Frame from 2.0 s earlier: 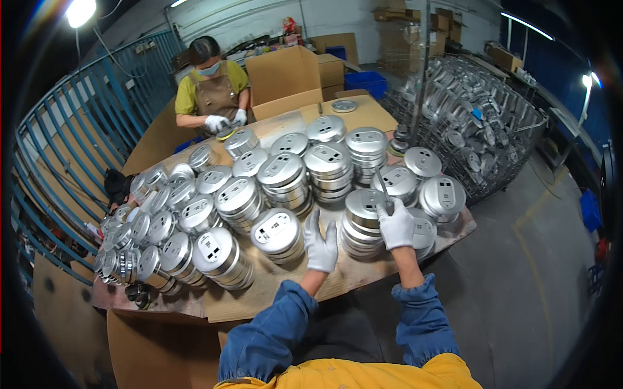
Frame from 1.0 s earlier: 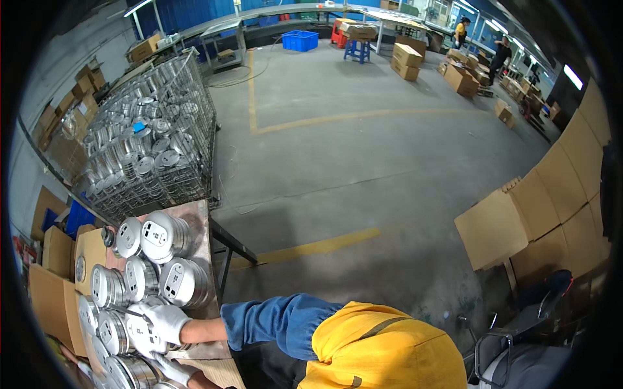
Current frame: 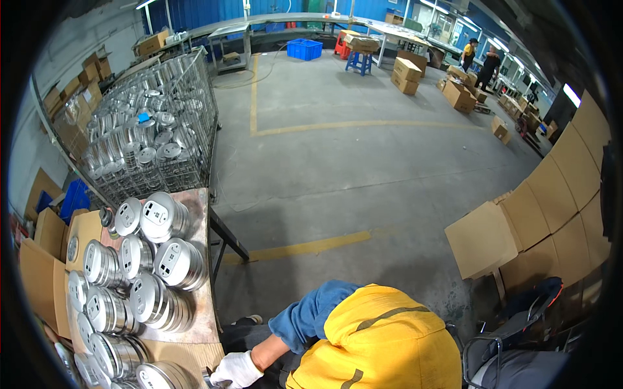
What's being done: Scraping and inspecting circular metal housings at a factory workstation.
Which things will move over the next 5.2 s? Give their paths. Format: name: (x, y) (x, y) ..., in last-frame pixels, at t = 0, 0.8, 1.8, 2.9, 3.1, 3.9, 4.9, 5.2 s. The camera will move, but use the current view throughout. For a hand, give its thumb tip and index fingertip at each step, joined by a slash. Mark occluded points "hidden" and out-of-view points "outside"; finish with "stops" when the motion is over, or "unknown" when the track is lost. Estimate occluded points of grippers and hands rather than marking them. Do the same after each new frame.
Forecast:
round silver metal housing: hidden hidden outside (212, 381) (211, 379) stops
metal hand file: (209, 377) (197, 370) (202, 381) (232, 359) (232, 364) (230, 370) (237, 365) (234, 366)
left hand: (215, 388)/(202, 385) outside outside outside outside (220, 384)/(214, 388) stops
right hand: outside/(216, 386) (215, 380)/(204, 369) outside/(213, 381) (244, 356)/(234, 348) (244, 362)/(233, 352) (242, 364)/(231, 359) (254, 359)/(236, 359) (242, 359)/(235, 357)

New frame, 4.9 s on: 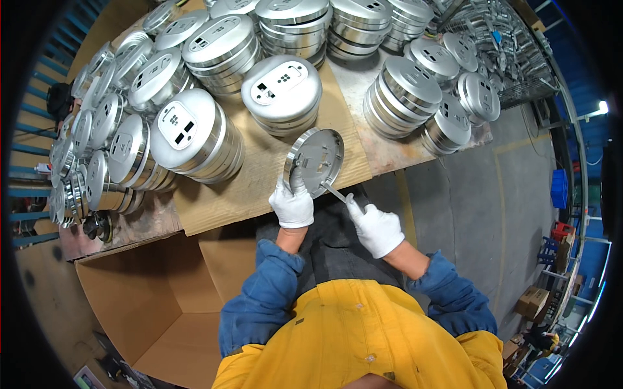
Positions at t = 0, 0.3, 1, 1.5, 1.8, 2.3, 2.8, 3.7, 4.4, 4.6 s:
round silver metal housing: (314, 163) (320, 165) (307, 154) (285, 150) (282, 149) (283, 154) (285, 156) (286, 156) (292, 158) (291, 158)
metal hand file: (341, 196) (347, 197) (332, 193) (323, 191) (330, 187) (321, 189) (317, 190) (317, 198) (310, 203) (310, 203)
left hand: (298, 169)/(291, 165) (305, 172)/(295, 170) (296, 167)/(288, 160) (267, 153)/(258, 146) (263, 153)/(255, 150) (265, 159)/(255, 152) (266, 160)/(258, 151) (267, 163)/(258, 157) (275, 165)/(265, 157) (274, 164)/(265, 158)
right hand: (357, 219)/(351, 195) (367, 211)/(361, 198) (335, 202)/(331, 195) (333, 216)/(332, 204) (337, 209)/(335, 190) (334, 213)/(331, 196) (331, 215)/(328, 194) (329, 220)/(325, 201) (322, 224)/(318, 203) (323, 224)/(319, 203)

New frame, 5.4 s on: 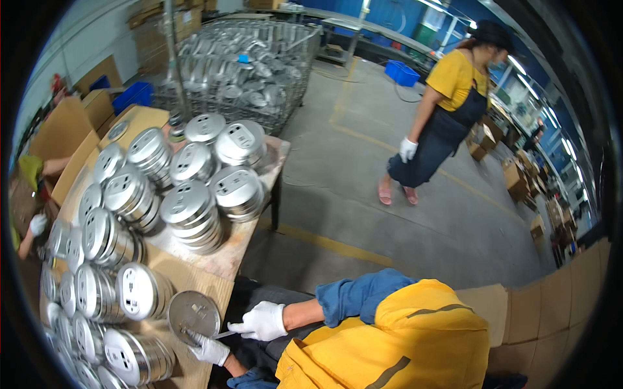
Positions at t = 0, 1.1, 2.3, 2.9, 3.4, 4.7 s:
round silver metal housing: (194, 317) (189, 317) (197, 314) (201, 312) (205, 310) (199, 316)
metal hand file: (226, 335) hidden (233, 305) (225, 313) (224, 313) (234, 315)
left hand: (189, 331)/(184, 333) (181, 330)/(177, 330) (192, 326)/(191, 327) (200, 324)/(196, 328) (207, 324)/(199, 327) (195, 328)/(198, 331)

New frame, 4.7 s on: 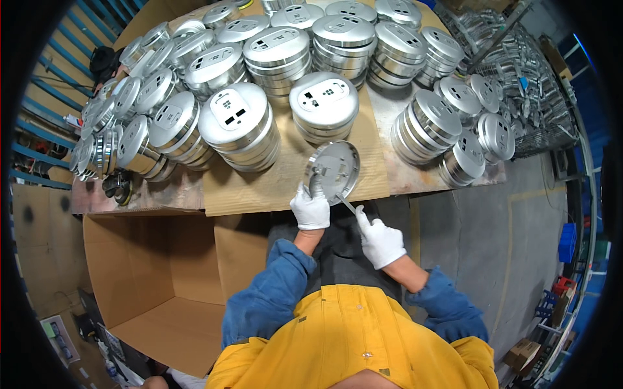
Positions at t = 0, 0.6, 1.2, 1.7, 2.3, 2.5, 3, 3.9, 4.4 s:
round silver metal housing: (332, 173) (338, 196) (311, 177) (322, 178) (313, 181) (310, 182) (322, 182) (308, 184) (314, 197)
metal hand file: (350, 207) (381, 177) (360, 187) (346, 205) (341, 209) (342, 207) (340, 206) (358, 185) (353, 162)
left hand: (318, 176)/(311, 178) (313, 186)/(311, 184) (300, 169)/(295, 168) (315, 178)/(303, 178) (304, 179)/(296, 178) (301, 179)/(294, 180) (314, 185)/(302, 183) (292, 183)/(289, 182) (303, 186)/(298, 182)
right hand: (365, 233)/(363, 210) (364, 188)/(374, 185) (375, 203)/(372, 185) (361, 216)/(361, 210) (359, 229)/(350, 208) (358, 224)/(351, 208) (362, 219)/(353, 205) (338, 204)/(349, 199) (344, 180)/(349, 177)

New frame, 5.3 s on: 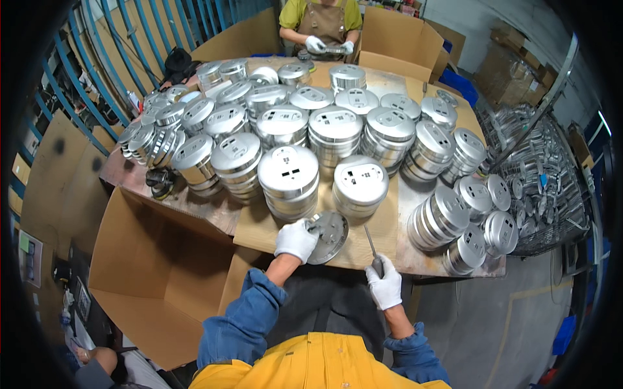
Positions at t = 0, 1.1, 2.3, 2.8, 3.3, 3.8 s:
round silver metal housing: (323, 237) (336, 239) (331, 241) (323, 244) (329, 253) (326, 238)
metal hand file: (373, 250) (340, 263) (338, 265) (366, 257) (364, 234) (351, 262)
left hand: (319, 226)/(310, 226) (328, 235)/(320, 230) (324, 240)/(317, 235) (316, 240)/(309, 236) (323, 246)/(318, 239) (322, 234)/(311, 231)
right hand: (367, 267)/(376, 256) (348, 274)/(352, 270) (353, 278)/(349, 269) (351, 273)/(363, 260) (356, 245)/(365, 233) (360, 275)/(361, 265)

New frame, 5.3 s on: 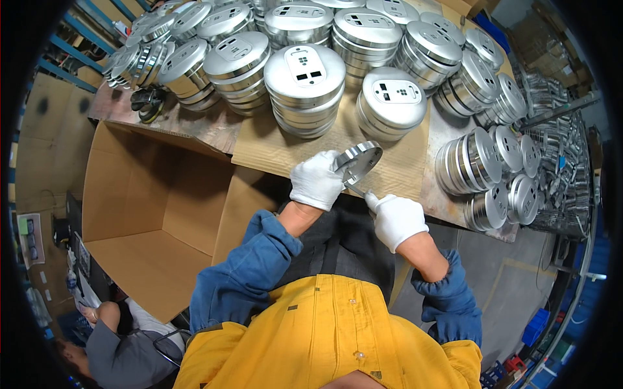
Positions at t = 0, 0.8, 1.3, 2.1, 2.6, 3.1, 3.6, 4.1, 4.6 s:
round silver metal housing: (356, 165) (332, 163) (330, 163) (339, 166) (344, 170) (346, 170) (345, 171) (335, 181) (349, 184)
metal hand file: (362, 193) (375, 192) (360, 196) (354, 203) (345, 202) (353, 202) (344, 203) (389, 206) (410, 213)
left hand: (348, 164)/(337, 159) (323, 158)/(313, 151) (321, 157)/(311, 147) (322, 166)/(316, 157) (324, 172)/(320, 163) (326, 175)/(323, 164) (325, 172)/(322, 165) (320, 175)/(316, 174) (343, 198)/(356, 191)
right hand: (378, 210)/(372, 197) (371, 211)/(380, 191) (366, 218)/(367, 196) (365, 220)/(363, 204) (362, 230)/(358, 205) (365, 222)/(361, 205) (360, 228)/(353, 206) (377, 216)/(387, 213) (399, 208)/(404, 214)

